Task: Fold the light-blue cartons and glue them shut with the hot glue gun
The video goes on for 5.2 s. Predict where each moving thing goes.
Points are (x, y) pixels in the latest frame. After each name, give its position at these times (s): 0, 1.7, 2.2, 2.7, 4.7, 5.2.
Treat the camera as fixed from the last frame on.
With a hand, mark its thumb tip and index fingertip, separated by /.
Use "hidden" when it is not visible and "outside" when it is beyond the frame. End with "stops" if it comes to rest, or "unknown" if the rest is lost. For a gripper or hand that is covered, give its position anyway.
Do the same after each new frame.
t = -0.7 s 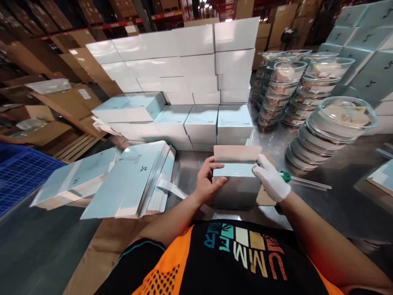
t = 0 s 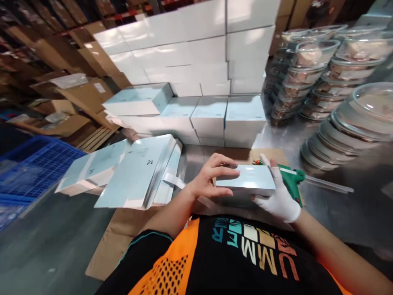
green hot glue gun: (291, 179) (291, 179) (291, 179) (291, 179) hidden (359, 180)
light-blue carton: (244, 182) (174, 100) stops
light-blue carton: (134, 171) (139, 168) (142, 140) (261, 167) (268, 190) (263, 190)
left hand: (235, 196)/(240, 176) (143, 156)/(127, 150) (138, 147)/(140, 152) (248, 177)/(220, 140) (255, 173)/(243, 154) (239, 165)/(227, 148)
right hand: (248, 193)/(270, 157) (244, 191)/(240, 177) (240, 187)/(235, 166) (304, 195)/(266, 144) unknown

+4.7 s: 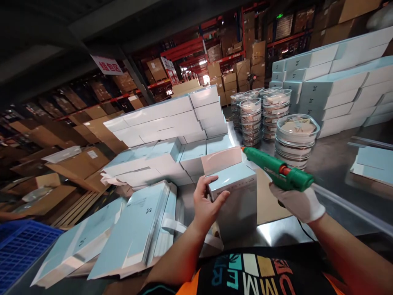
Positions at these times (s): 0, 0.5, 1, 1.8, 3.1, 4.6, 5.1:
green hot glue gun: hidden (278, 175) (273, 189) (273, 189) (273, 189) (252, 193) (275, 179)
light-blue carton: (232, 197) (229, 198) (241, 203) (237, 203) (248, 203) (231, 198) (229, 198)
lidded glass container: (298, 128) (298, 128) (298, 128) (298, 128) (246, 193) hidden hidden
left hand: (227, 189)/(218, 179) (216, 187)/(207, 178) (223, 192)/(220, 182) (233, 210)/(236, 187) (239, 230)/(228, 205) (229, 198)/(221, 187) (221, 196)/(215, 187)

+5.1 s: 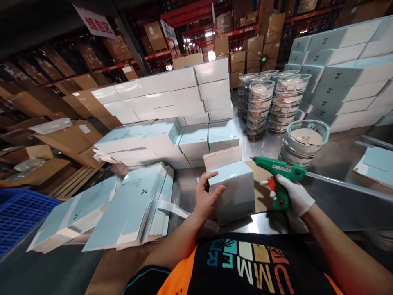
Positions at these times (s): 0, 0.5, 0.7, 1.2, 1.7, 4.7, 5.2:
green hot glue gun: (281, 173) (275, 182) (275, 182) (275, 182) (275, 182) (275, 182) (275, 194)
light-blue carton: (231, 188) (235, 194) (231, 194) (231, 195) (227, 156) (189, 131) (189, 131)
light-blue carton: (124, 206) (124, 206) (124, 206) (124, 206) (124, 206) (208, 182) (229, 189)
left hand: (223, 185)/(217, 175) (222, 188)/(221, 178) (217, 188)/(209, 177) (218, 200)/(215, 180) (209, 169)/(210, 167) (191, 174)/(192, 162) (226, 183)/(217, 170)
right hand: (272, 175)/(268, 181) (245, 170)/(241, 164) (239, 188)/(239, 173) (238, 199)/(235, 177) (245, 188)/(243, 165) unknown

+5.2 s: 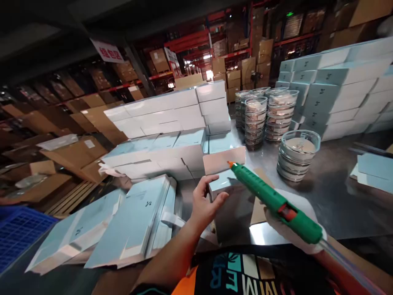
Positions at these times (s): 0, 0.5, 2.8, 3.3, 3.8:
green hot glue gun: (273, 201) hidden (313, 215) stops
light-blue carton: (230, 197) (239, 201) (290, 155) (239, 183) (240, 200)
lidded glass container: (300, 143) (300, 143) hidden (314, 171) (248, 172)
left hand: (227, 191)/(218, 179) (234, 199)/(223, 184) (276, 175)/(279, 168) (227, 201)/(211, 178) unknown

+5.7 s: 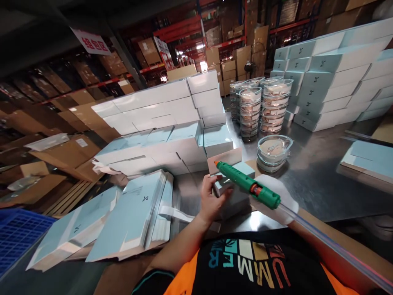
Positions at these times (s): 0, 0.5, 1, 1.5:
green hot glue gun: (247, 184) (274, 171) (271, 181) (271, 181)
light-blue carton: (232, 185) (226, 189) (230, 191) (225, 193)
left hand: (230, 188)/(221, 178) (219, 187)/(211, 179) (216, 188)/(213, 179) (218, 196)/(217, 184)
right hand: (250, 192)/(253, 194) (265, 175)/(263, 184) (240, 168)/(236, 162) (239, 190)/(234, 182)

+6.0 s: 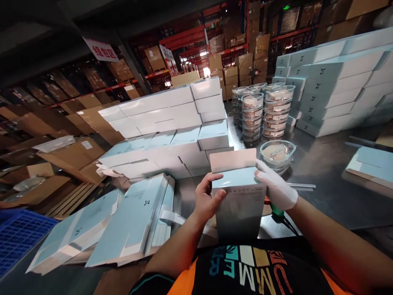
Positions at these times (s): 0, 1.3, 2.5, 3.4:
green hot glue gun: (276, 209) (276, 209) (276, 209) (279, 169)
light-blue carton: (237, 201) (275, 143) (235, 196) (224, 193)
left hand: (223, 189)/(219, 178) (260, 167)/(263, 163) (227, 207)/(221, 191) (211, 189)/(205, 180)
right hand: (248, 169)/(240, 163) (283, 150)/(278, 150) (251, 196)/(240, 181) (275, 188)/(279, 178)

